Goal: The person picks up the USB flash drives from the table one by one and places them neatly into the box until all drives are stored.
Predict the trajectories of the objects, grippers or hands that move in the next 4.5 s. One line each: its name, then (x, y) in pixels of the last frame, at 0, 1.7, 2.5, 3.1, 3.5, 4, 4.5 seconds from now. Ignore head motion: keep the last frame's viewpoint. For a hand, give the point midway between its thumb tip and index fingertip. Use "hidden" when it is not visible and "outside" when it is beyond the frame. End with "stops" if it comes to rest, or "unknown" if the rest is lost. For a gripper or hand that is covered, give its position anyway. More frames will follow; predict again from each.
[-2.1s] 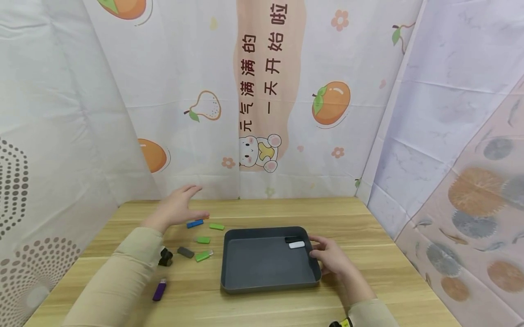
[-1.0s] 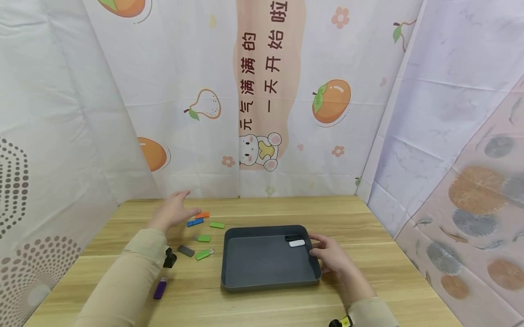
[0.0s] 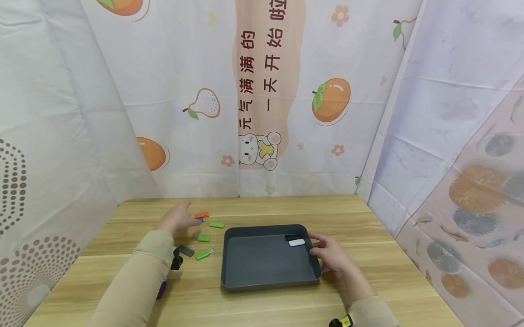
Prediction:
blue USB flash drive: (199, 221) (196, 221) (197, 222) (197, 219) (200, 213) (208, 205) (222, 202)
left hand: (192, 214) (186, 233) (188, 232) (187, 230) (193, 224) (202, 214) (215, 210)

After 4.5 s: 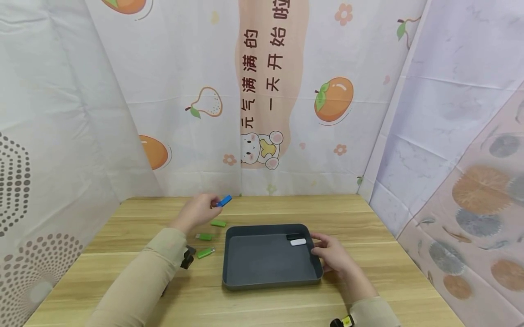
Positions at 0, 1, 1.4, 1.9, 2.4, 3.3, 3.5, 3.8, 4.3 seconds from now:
blue USB flash drive: (224, 201) (257, 213) (270, 219) (284, 226) (291, 231) (298, 243) (299, 246) stops
left hand: (217, 209) (249, 221) (263, 224) (278, 230) (284, 236) (291, 250) stops

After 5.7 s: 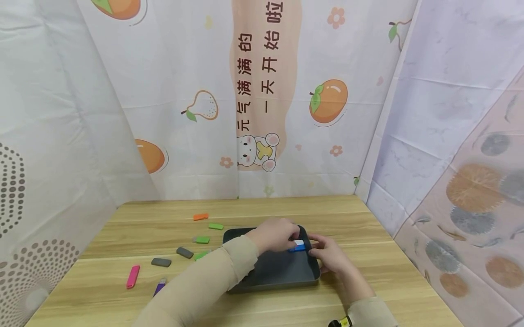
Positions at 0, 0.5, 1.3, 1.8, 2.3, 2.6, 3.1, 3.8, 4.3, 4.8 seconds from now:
left hand: (293, 246) (277, 223) (237, 193) (212, 189) (198, 201) (197, 210) (197, 222) (195, 232) (191, 233) (190, 231)

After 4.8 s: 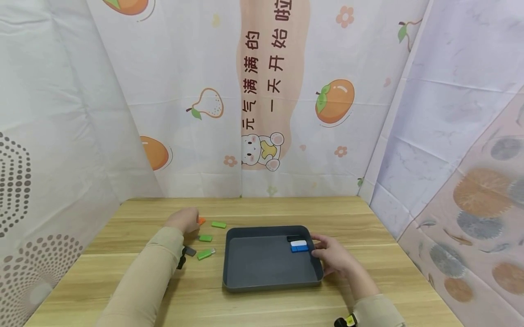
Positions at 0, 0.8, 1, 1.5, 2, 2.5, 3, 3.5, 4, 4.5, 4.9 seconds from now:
orange USB flash drive: (201, 221) (201, 221) (200, 222) (200, 215) (207, 206) (219, 201) (237, 203) (250, 208) (261, 214) (274, 221) (285, 229)
left hand: (193, 229) (190, 231) (190, 232) (194, 222) (202, 212) (214, 208) (232, 210) (245, 216) (256, 221) (269, 227) (280, 233)

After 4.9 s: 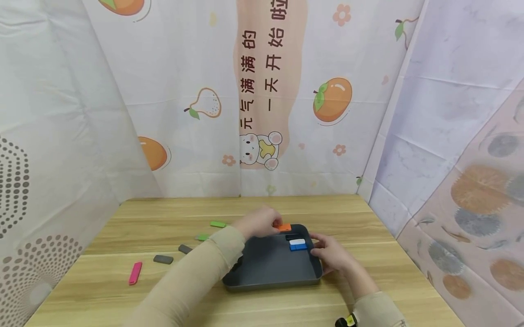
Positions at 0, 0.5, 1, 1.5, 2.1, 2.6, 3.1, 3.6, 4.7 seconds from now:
orange USB flash drive: (283, 228) (294, 234) (295, 242) (299, 250) stops
left hand: (278, 232) (289, 240) (291, 248) (295, 255) (298, 258) (296, 258) (299, 253) (296, 236) (244, 199)

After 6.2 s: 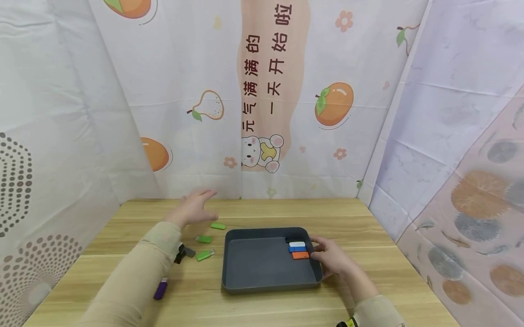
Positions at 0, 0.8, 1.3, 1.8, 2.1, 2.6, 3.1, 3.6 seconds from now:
left hand: (214, 205) (216, 222) (216, 229) (213, 233) (211, 234) (210, 236) (207, 232) (209, 225)

